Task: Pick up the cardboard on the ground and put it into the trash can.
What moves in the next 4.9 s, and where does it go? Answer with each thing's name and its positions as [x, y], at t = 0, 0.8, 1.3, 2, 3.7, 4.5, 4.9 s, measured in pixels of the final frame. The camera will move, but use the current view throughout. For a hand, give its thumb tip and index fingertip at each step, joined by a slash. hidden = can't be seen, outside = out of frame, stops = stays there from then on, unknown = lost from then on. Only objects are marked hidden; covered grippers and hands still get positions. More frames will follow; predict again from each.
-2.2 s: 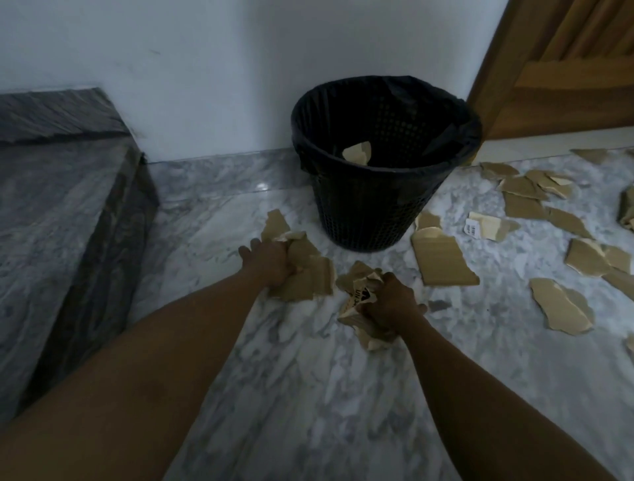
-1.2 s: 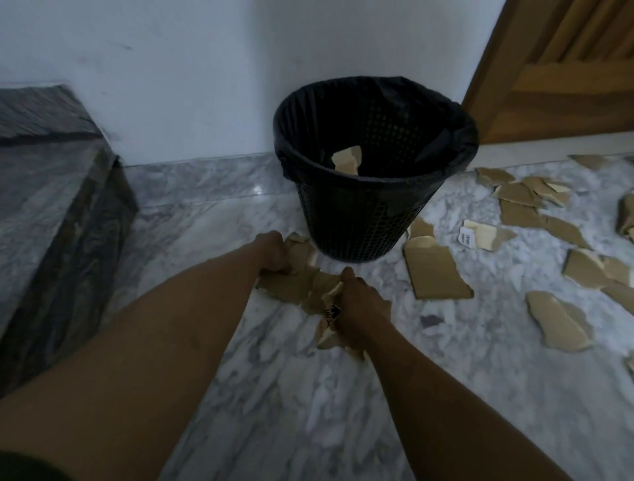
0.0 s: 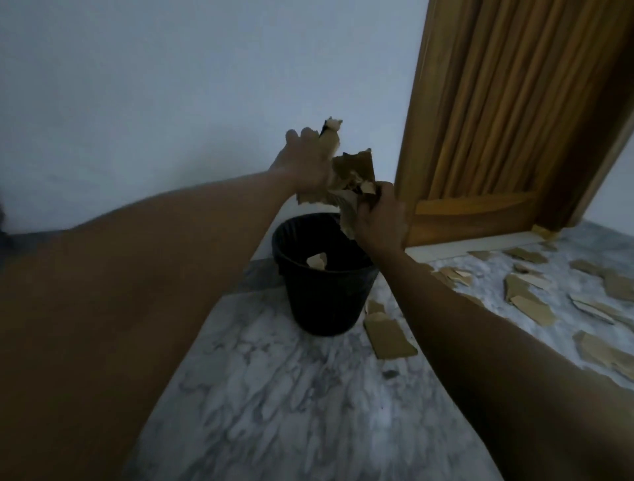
black mesh trash can with liner: [326, 273] [329, 269] [403, 211] [578, 197] [516, 260] stops
stack of cardboard scraps with pale top piece: [476, 365] [476, 365] [476, 365] [476, 365] [476, 365] [494, 385] [574, 468]
bunch of pale crumpled cardboard scraps: hidden hidden hidden hidden hidden [561, 431] outside
left hand: [328, 157]/[316, 139] [301, 251]/[280, 246] [376, 219]/[365, 223] [517, 223]/[513, 222] [473, 268]/[463, 271] [487, 391]/[489, 362] [569, 469]/[563, 438]
right hand: [365, 198]/[372, 190] [342, 265]/[370, 269] [444, 222]/[440, 218] [592, 254]/[613, 240] [504, 282]/[524, 298] outside unknown

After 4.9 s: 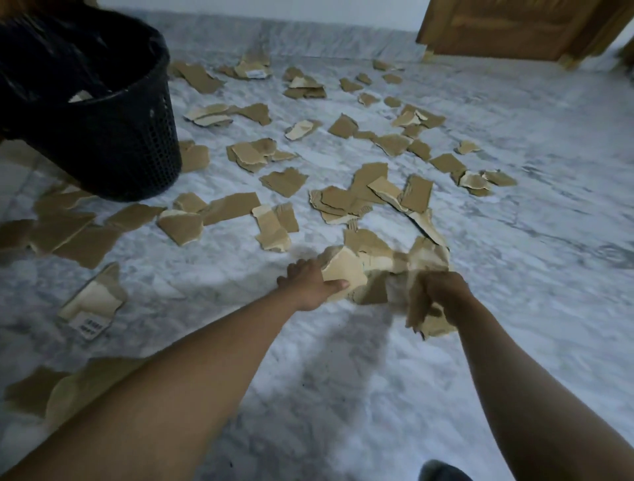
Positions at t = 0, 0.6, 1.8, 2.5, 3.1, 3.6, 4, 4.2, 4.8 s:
stack of cardboard scraps with pale top piece: [343, 272] [379, 287] [365, 248] [341, 265] [346, 264] [348, 263] [288, 272] [202, 289] [117, 413]
bunch of pale crumpled cardboard scraps: [373, 289] [421, 311] [368, 283] [391, 265] [397, 222] [390, 236] [361, 277] [305, 285] [184, 321]
left hand: [348, 281]/[317, 256] [379, 303]/[351, 270] [366, 256]/[349, 241] [340, 259]/[316, 233] [343, 257]/[322, 239] [343, 261]/[322, 241] [286, 268]/[263, 251] [199, 279]/[174, 264] [106, 413]/[85, 367]

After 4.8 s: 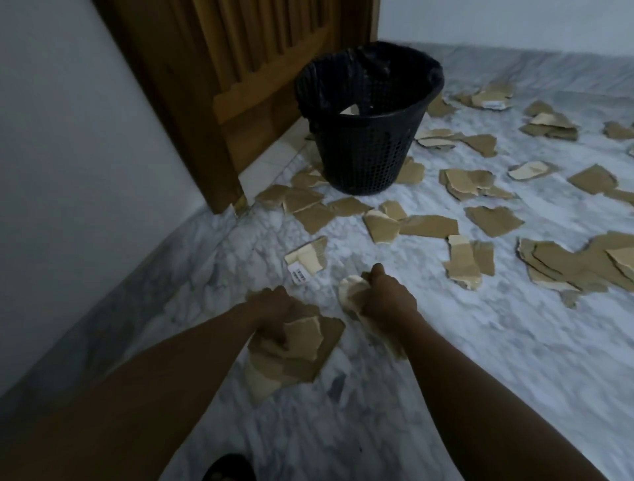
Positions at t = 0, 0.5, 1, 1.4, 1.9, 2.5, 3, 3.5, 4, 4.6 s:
stack of cardboard scraps with pale top piece: [294, 347] [275, 323] [280, 325] [321, 281] [323, 280] [325, 279] [310, 255] [311, 259] [325, 298] [313, 280]
bunch of pale crumpled cardboard scraps: [365, 307] [364, 309] [363, 308] [393, 296] [371, 247] [356, 240] [345, 229] [350, 236] [343, 254] [359, 195]
left hand: [293, 343]/[289, 303] [273, 324]/[258, 274] [280, 323]/[255, 274] [315, 282]/[310, 238] unknown
right hand: [356, 299]/[369, 280] [359, 307]/[370, 280] [360, 304]/[371, 281] [393, 289]/[401, 275] [375, 246]/[375, 226] [362, 240]/[355, 213] [352, 228]/[346, 209] [347, 235]/[343, 212] [347, 264]/[346, 239] [353, 193]/[363, 166]

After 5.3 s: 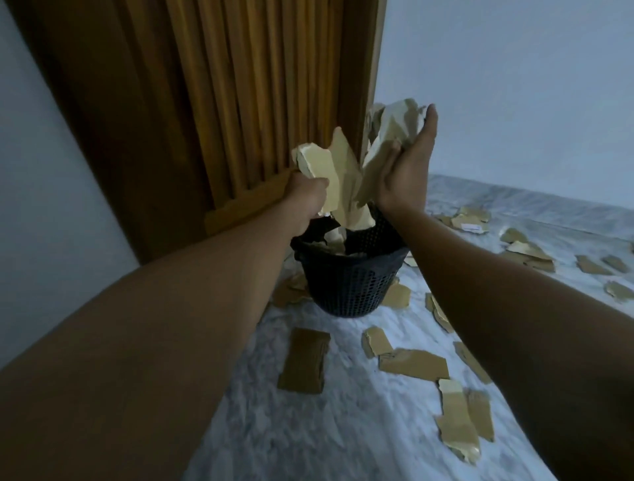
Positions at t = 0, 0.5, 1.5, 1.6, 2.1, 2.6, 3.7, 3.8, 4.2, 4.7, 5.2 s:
black mesh trash can with liner: [351, 266] [363, 248] [583, 227] [576, 227] [547, 236] [517, 228] stops
stack of flat brown cardboard scraps: [413, 364] [413, 364] [413, 364] [413, 364] [413, 364] [413, 364] [311, 349] [309, 361] [300, 355] [261, 327] [309, 294]
bunch of narrow torn cardboard scraps: [463, 418] [463, 418] [463, 418] [463, 418] [463, 418] [463, 418] [381, 333] [369, 333] [363, 343] [363, 342] [359, 339]
left hand: [325, 179]/[319, 178] [325, 244]/[315, 247] [517, 251]/[523, 250] [517, 257]/[520, 249] [521, 223]/[524, 218] [445, 341]/[442, 325] [321, 339]/[313, 332] [315, 351]/[317, 334] [306, 348]/[304, 318] [265, 318]/[254, 297] [315, 292]/[308, 267]
right hand: [397, 138]/[430, 113] [397, 251]/[403, 252] [580, 277]/[610, 267] [580, 272]/[598, 266] [585, 235]/[588, 245] [472, 343]/[492, 349] [381, 327]/[409, 324] [365, 331]/[382, 333] [366, 334]/[387, 327] [359, 340]/[375, 327] [358, 339]/[370, 323]

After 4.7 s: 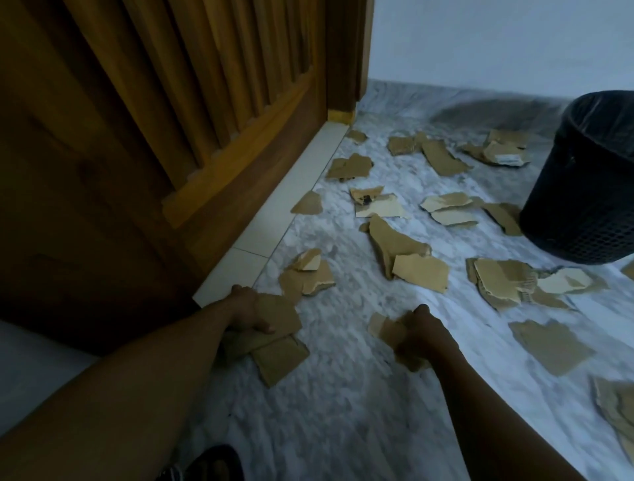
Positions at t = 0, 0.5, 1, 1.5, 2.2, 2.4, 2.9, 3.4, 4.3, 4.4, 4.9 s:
stack of flat brown cardboard scraps: [271, 335] [325, 285] [340, 299] [372, 283] [372, 274] [376, 269] [379, 275] [377, 281] [387, 303] [387, 302] [404, 280]
bunch of narrow torn cardboard scraps: [399, 337] [394, 334] [390, 328] [423, 292] [417, 276] [422, 273] [484, 276] [450, 294] [478, 286] [470, 282] [492, 259]
left hand: [275, 326]/[255, 294] [333, 283]/[318, 247] [350, 295]/[334, 253] [374, 267]/[383, 259] [380, 272]/[392, 243] [385, 280]/[391, 249] [388, 284]/[392, 255] [389, 289]/[392, 248] [410, 291]/[382, 262] [415, 293]/[378, 263] [425, 259]/[396, 245]
right hand: [396, 339]/[414, 318] [394, 337]/[406, 314] [396, 324]/[407, 313] [436, 310]/[438, 276] [424, 290]/[423, 269] [429, 294]/[431, 262] [477, 294]/[506, 274] [451, 306]/[462, 286] [491, 309]/[503, 284] [493, 306]/[491, 279] [489, 264]/[500, 268]

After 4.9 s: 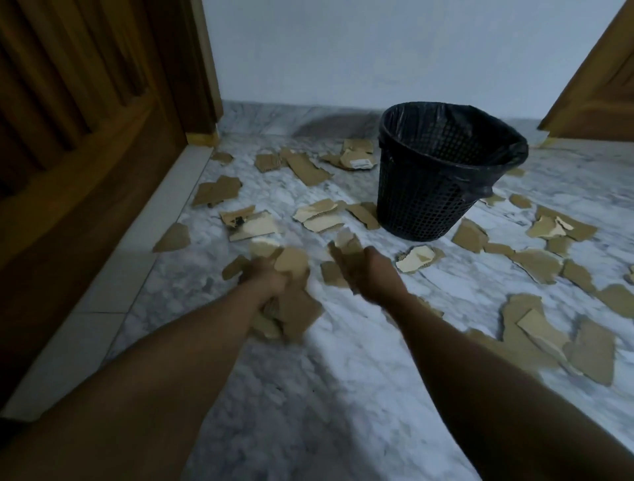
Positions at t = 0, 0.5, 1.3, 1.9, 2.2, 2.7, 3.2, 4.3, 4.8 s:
black mesh trash can with liner: [441, 171] [441, 171] [441, 172] [452, 117] [376, 15] [260, 41] [253, 97] [248, 104] [248, 104]
stack of flat brown cardboard scraps: [285, 296] [445, 48] [432, 145] [432, 145] [432, 145] hidden hidden hidden hidden
bunch of narrow torn cardboard scraps: [348, 258] outside hidden hidden hidden hidden hidden hidden hidden
left hand: [295, 271]/[268, 264] [459, 21]/[425, 20] [411, 153]/[393, 138] [399, 88]/[404, 93] [301, 17]/[303, 17] [204, 75]/[200, 65] [206, 114]/[202, 109] [222, 170]/[216, 164] [223, 165]/[222, 155]
right hand: [346, 263]/[357, 264] [525, 24]/[536, 14] [501, 162]/[516, 173] [507, 120]/[497, 120] [417, 51]/[412, 50] [286, 84]/[285, 80] [276, 135]/[279, 134] [248, 151]/[252, 146] [226, 188]/[230, 173]

